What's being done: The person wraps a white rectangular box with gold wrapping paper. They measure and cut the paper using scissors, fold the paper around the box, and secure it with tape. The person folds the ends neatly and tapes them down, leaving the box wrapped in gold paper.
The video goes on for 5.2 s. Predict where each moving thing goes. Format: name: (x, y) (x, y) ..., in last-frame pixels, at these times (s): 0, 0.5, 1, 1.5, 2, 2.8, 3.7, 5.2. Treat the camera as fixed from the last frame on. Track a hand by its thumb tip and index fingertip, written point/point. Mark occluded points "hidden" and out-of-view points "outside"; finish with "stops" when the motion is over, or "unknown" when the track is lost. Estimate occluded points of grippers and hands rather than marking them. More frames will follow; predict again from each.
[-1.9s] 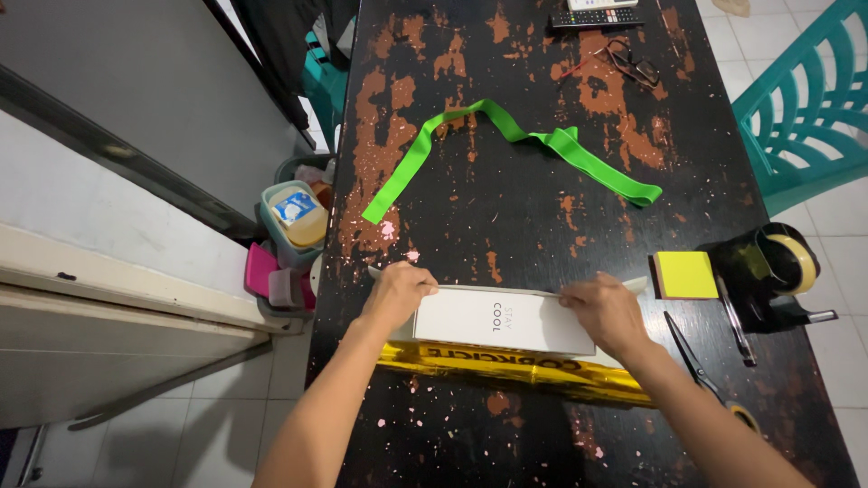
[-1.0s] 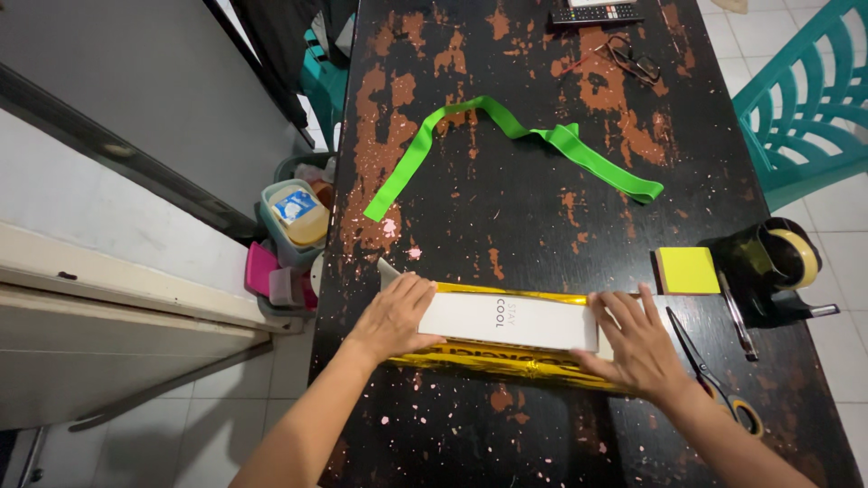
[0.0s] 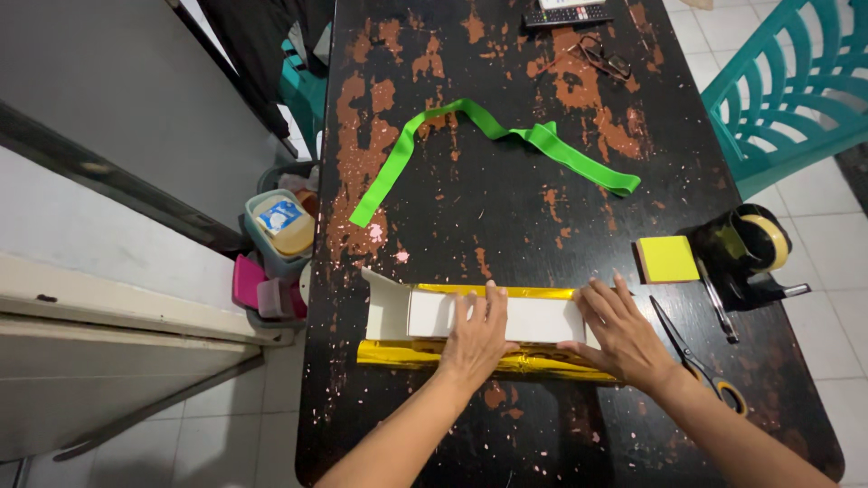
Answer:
gold wrapping paper: (513, 361) (510, 356) (510, 355) (508, 358) (499, 355) (503, 360) (506, 362) (507, 319)
left hand: (516, 349)/(502, 287) (514, 349)/(501, 290) (514, 347)/(499, 289) (499, 325)/(501, 290) (388, 294)/(406, 275) (473, 339)/(477, 280) (471, 342)/(476, 292) (488, 309)/(467, 296)
right hand: (564, 347)/(581, 294) (649, 279)/(649, 281) (625, 288)/(624, 299) (517, 353)/(509, 284) (534, 340)/(512, 288) (534, 340)/(513, 287) (505, 408)/(503, 372) (506, 300)/(510, 289)

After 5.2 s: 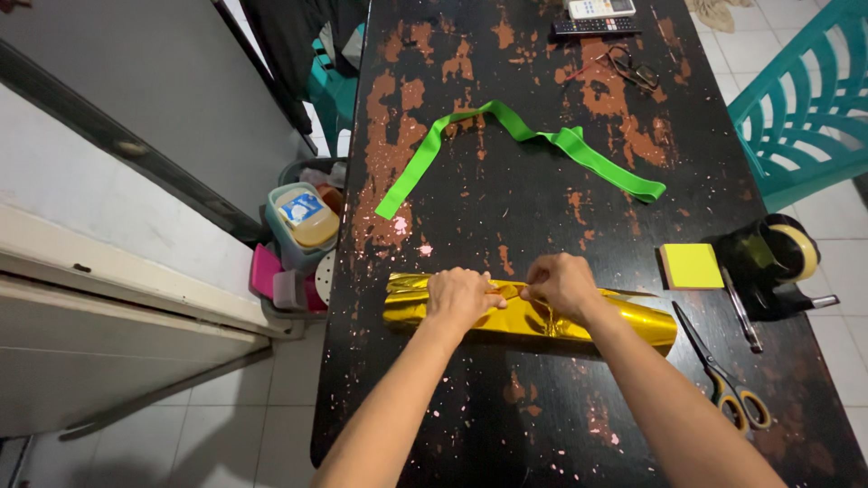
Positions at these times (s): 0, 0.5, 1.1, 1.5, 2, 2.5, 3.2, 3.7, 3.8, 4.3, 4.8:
left hand: (508, 300)/(487, 287) (506, 296)/(489, 291) (436, 291)/(416, 283) (413, 285)/(395, 282) (512, 302)/(505, 276) (509, 299)/(512, 285) (520, 303)/(512, 268) (514, 294)/(513, 275) (513, 292)/(514, 274) (516, 289)/(510, 276) (517, 284)/(507, 278)

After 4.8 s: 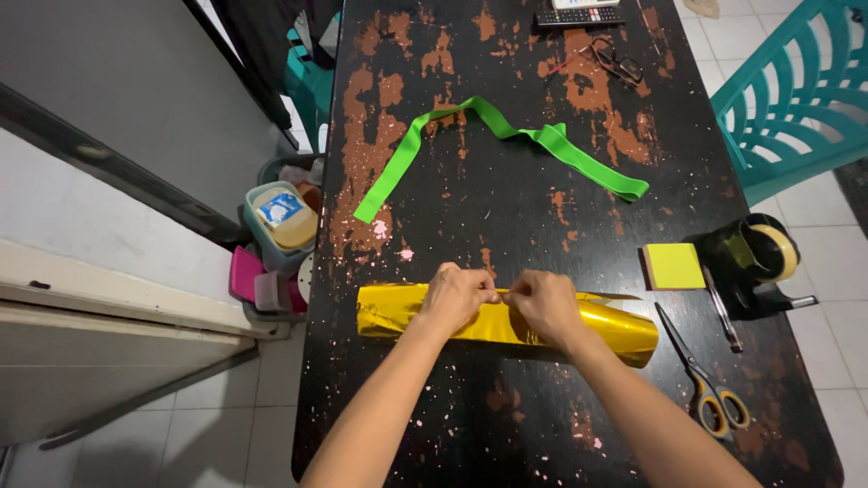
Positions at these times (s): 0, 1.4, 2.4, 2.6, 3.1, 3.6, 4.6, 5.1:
gold wrapping paper: (503, 320) (501, 323) (499, 311) (515, 314) (528, 313) (541, 312) (495, 321) (494, 314)
piece of clear tape: hidden hidden hidden hidden (767, 293) (761, 294) (491, 280) (494, 279)
right hand: (508, 294)/(514, 292) (784, 295)/(777, 305) (766, 315)/(753, 315) (763, 309)/(750, 309) (766, 301)/(757, 308) (765, 307)/(759, 311) (498, 290)/(498, 275) (497, 282)/(499, 268)

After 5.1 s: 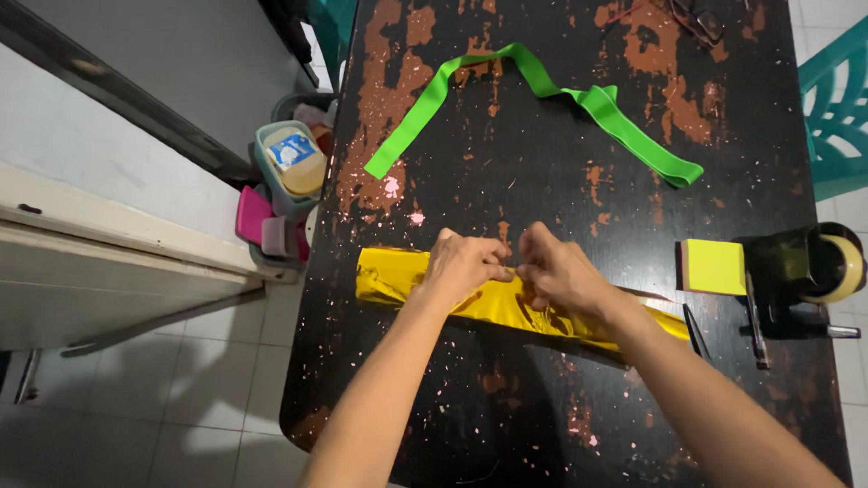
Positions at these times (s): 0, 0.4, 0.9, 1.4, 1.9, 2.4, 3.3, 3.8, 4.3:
left hand: (511, 275)/(505, 256) (511, 277)/(503, 258) (512, 276)/(503, 259) (513, 275)/(504, 259) (515, 274)/(504, 261) (515, 276)/(504, 265) (515, 275)/(504, 262) (516, 277)/(513, 264) (574, 301)/(589, 278)
right hand: (522, 267)/(526, 252) (525, 263)/(528, 249) (523, 264)/(527, 250) (521, 264)/(529, 247) (526, 265)/(535, 247) (526, 269)/(541, 241) (518, 267)/(519, 266) (541, 274)/(543, 271) (677, 290)/(674, 307)

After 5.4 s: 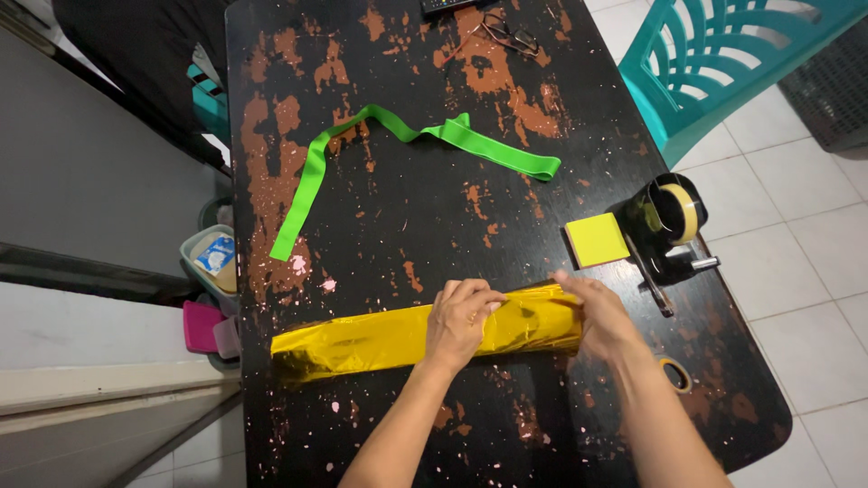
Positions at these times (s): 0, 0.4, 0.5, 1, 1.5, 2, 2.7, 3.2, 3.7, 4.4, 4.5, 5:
left hand: (496, 305)/(501, 299) (492, 304)/(504, 294) (493, 304)/(504, 295) (491, 304)/(504, 296) (496, 310)/(512, 306) (493, 355)/(472, 305) (432, 337)/(405, 298) (372, 339)/(311, 319) (388, 341)/(374, 310) (500, 329)/(497, 295) stops
right hand: (559, 282)/(565, 288) (563, 282)/(568, 271) (564, 278)/(567, 269) (546, 296)/(563, 282) (522, 300)/(542, 296) (516, 304)/(544, 296) (533, 301)/(548, 300) (567, 291)/(563, 295) (570, 297)/(572, 298) (544, 304)/(559, 296) (548, 299)/(558, 289) (508, 307)/(505, 290)

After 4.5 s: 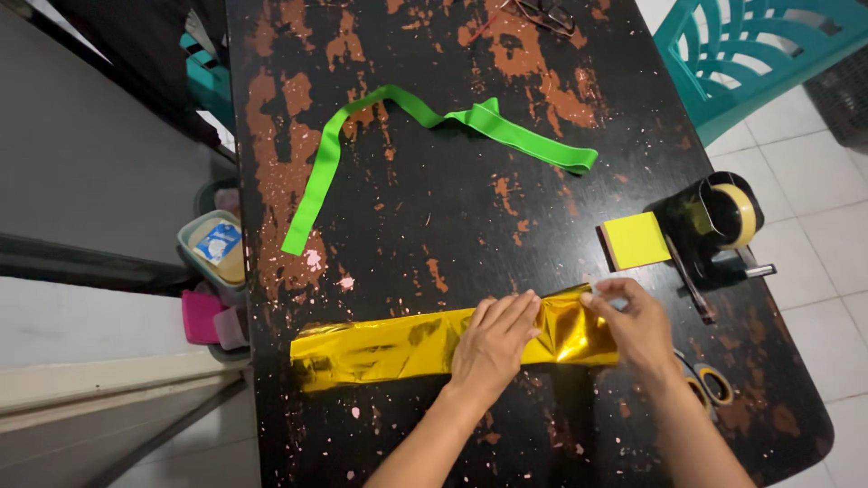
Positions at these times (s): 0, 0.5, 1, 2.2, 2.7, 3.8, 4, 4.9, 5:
left hand: (538, 332)/(534, 299) (539, 329)/(533, 297) (543, 323)/(528, 292) (534, 322)/(551, 309) (529, 333)/(546, 319) (550, 368)/(545, 317) (553, 360)/(544, 312) (553, 351)/(547, 318) (550, 348)/(544, 317)
right hand: (582, 301)/(593, 290) (545, 311)/(540, 292) (541, 300)/(545, 294) (557, 306)/(562, 291) (529, 369)/(557, 320) (557, 364)/(551, 352) (559, 358)/(551, 344) (557, 330)/(561, 315) (560, 331)/(567, 309)

